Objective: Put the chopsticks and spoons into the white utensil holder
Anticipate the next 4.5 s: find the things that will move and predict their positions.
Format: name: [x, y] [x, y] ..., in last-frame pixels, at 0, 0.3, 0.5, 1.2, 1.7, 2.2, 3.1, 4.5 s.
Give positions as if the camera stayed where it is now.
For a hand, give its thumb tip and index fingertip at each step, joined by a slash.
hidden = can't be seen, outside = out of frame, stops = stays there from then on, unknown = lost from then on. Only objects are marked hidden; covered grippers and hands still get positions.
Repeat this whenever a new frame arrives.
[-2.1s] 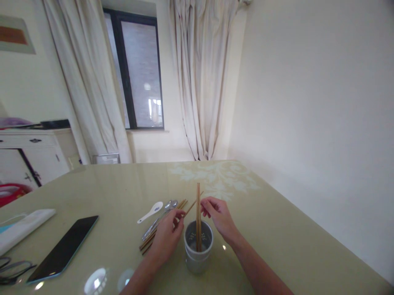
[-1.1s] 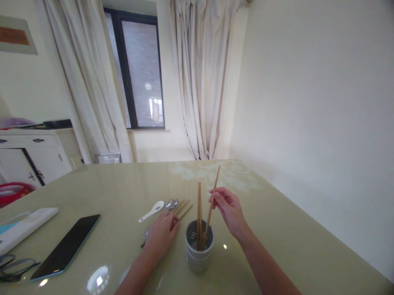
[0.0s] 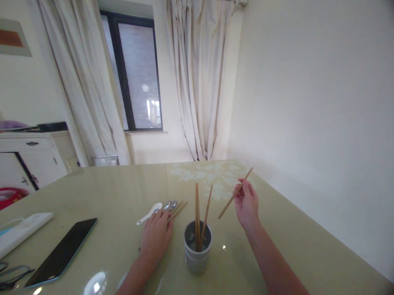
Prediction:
wooden chopstick: [236, 193] [219, 202] [206, 216] stops
wooden chopstick: hidden [182, 218] [182, 217] [211, 197] [219, 201] [214, 213] [218, 222] [217, 225]
wooden chopstick: hidden hidden hidden [176, 209] [174, 214] [177, 213] [178, 211] [225, 191]
left hand: [170, 218]/[172, 219] [174, 223]/[175, 226] [175, 222]/[176, 225] [171, 215]/[175, 216] [166, 220]/[167, 223] [168, 220]/[169, 222] [171, 217]/[173, 220] [183, 213]/[193, 210]
right hand: [242, 180]/[239, 181] [227, 185]/[221, 188] [218, 190]/[210, 200] [216, 189]/[214, 193] [226, 187]/[223, 188] [216, 200]/[217, 207] [243, 198]/[220, 208] [231, 185]/[231, 185]

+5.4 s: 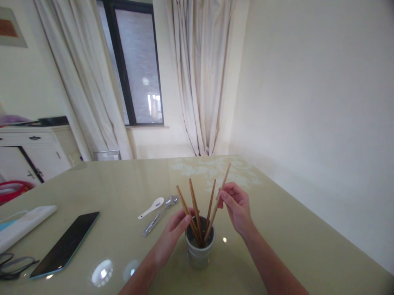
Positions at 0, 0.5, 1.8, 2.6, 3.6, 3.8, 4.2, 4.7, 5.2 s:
wooden chopstick: [217, 203] [210, 215] [210, 214] [211, 214] [207, 212] [207, 212] [207, 212] [209, 212] [210, 210]
left hand: [188, 215]/[195, 210] [193, 217]/[198, 212] [193, 217]/[199, 212] [194, 218]/[199, 212] [195, 218]/[200, 212] [194, 218]/[201, 213] [194, 217]/[200, 213] [197, 217]/[204, 215] [182, 206]/[192, 206]
right hand: [221, 192]/[222, 192] [214, 196]/[216, 205] [205, 201]/[209, 212] [204, 203]/[206, 212] [202, 201]/[205, 209] [200, 205]/[203, 209] [198, 205]/[202, 210] [197, 206]/[201, 211] [210, 198]/[205, 210]

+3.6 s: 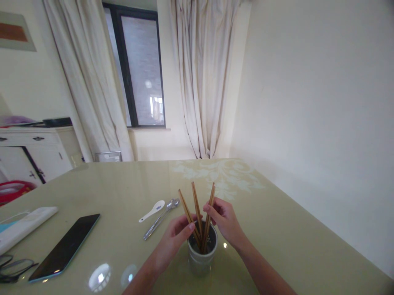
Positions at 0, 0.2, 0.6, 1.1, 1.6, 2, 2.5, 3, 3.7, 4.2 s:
oval metal spoon: [161, 216] [161, 216] [161, 216] [161, 216] [161, 216] [167, 208] [165, 199] [198, 218] [195, 232] [191, 231]
long round metal spoon: [164, 216] [164, 216] [164, 216] [164, 216] [164, 216] [164, 216] [164, 216] [164, 216] [172, 209] [168, 203]
left hand: [196, 222]/[202, 216] [195, 223]/[202, 217] [196, 221]/[201, 218] [198, 222]/[206, 219] [183, 210]/[193, 210] [162, 215]/[163, 215] [162, 205]/[163, 206] [181, 232]/[189, 220] [165, 218]/[169, 219] [163, 210]/[165, 214]
right hand: [203, 205]/[207, 213] [201, 209]/[205, 214] [200, 209]/[203, 214] [199, 210]/[203, 215] [211, 202]/[206, 214] [214, 195]/[206, 210] [225, 191]/[216, 204] [217, 221]/[210, 216] [200, 222]/[196, 220] [209, 214]/[204, 216]

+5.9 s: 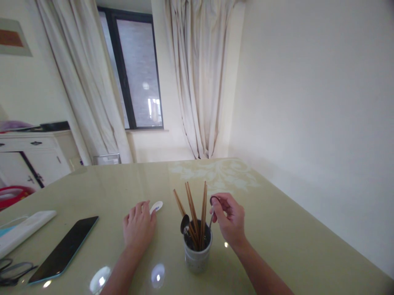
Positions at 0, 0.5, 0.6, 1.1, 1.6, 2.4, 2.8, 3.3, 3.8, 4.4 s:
white utensil holder: [198, 248] [198, 248] [198, 248] [198, 248] [198, 248] [198, 248] [198, 243] [195, 221] [218, 202] [241, 193]
white ceramic spoon: [153, 209] [154, 209] [154, 202] [204, 244] [203, 228] [197, 239] [197, 236] [194, 212] [214, 194] [243, 186]
oval metal spoon: [187, 230] [187, 230] [187, 230] [187, 230] [187, 230] [187, 230] [187, 225] [187, 201] [212, 184] [237, 177]
long round metal spoon: [211, 217] [209, 220] [207, 220] [208, 212] [208, 212] [208, 212] [211, 215] [208, 201] [231, 188] [255, 180]
wooden chopstick: [203, 215] [203, 215] [203, 215] [203, 215] [203, 215] [203, 215] [207, 211] [206, 196] [230, 182] [255, 175]
bunch of wooden chopsticks: [193, 216] [193, 216] [193, 216] [193, 216] [193, 216] [193, 216] [194, 208] [195, 192] [220, 180] [245, 173]
left hand: [151, 210]/[149, 203] [151, 211]/[151, 211] [152, 206]/[152, 204] [182, 252]/[189, 242] [180, 245]/[171, 221] unknown
right hand: [213, 199]/[213, 200] [208, 203]/[209, 208] [212, 202]/[211, 206] [214, 251]/[205, 227] [213, 224]/[204, 216] [212, 216]/[207, 215] [225, 198]/[215, 207] [208, 212]/[199, 206] [212, 203]/[219, 193] [236, 189]/[251, 187]

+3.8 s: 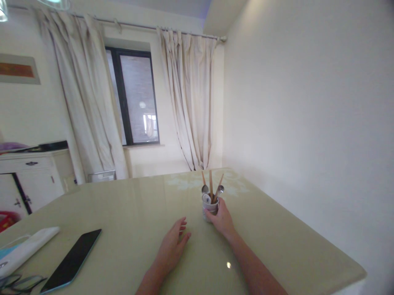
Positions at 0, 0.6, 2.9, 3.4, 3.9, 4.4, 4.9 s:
white utensil holder: [211, 207] [230, 198] [229, 200] [229, 200] [229, 200] [229, 200] [201, 207]
white ceramic spoon: [207, 200] [230, 191] [230, 191] [230, 191] [230, 191] [230, 191] [201, 198]
oval metal spoon: [205, 192] [226, 184] [224, 185] [224, 185] [224, 185] [224, 185] [195, 193]
long round metal spoon: [220, 193] [240, 185] [239, 184] [239, 184] [239, 184] [239, 184] [209, 188]
wooden chopstick: [219, 187] [238, 181] [237, 180] [237, 180] [237, 180] [237, 180] [206, 185]
bunch of wooden chopsticks: [211, 187] [231, 179] [230, 179] [230, 179] [230, 179] [230, 179] [199, 185]
right hand: [206, 209]/[211, 200] [226, 195]/[239, 192] [150, 244]/[162, 234] [157, 244]/[163, 239] [166, 231]/[174, 233] [228, 191]/[241, 190] [195, 211]/[201, 199]

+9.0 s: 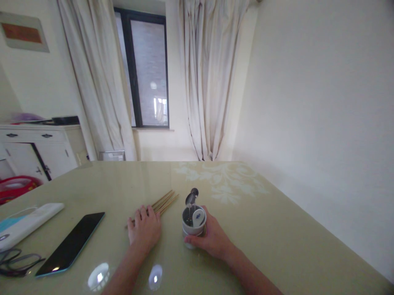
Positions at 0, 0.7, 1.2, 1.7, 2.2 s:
bunch of wooden chopsticks: [155, 209] [162, 209] [160, 211] [161, 211] [164, 210]
left hand: [155, 214]/[149, 208] [163, 214]/[157, 207] [164, 214]/[154, 205] [165, 211]/[153, 207] [166, 211]/[162, 211]

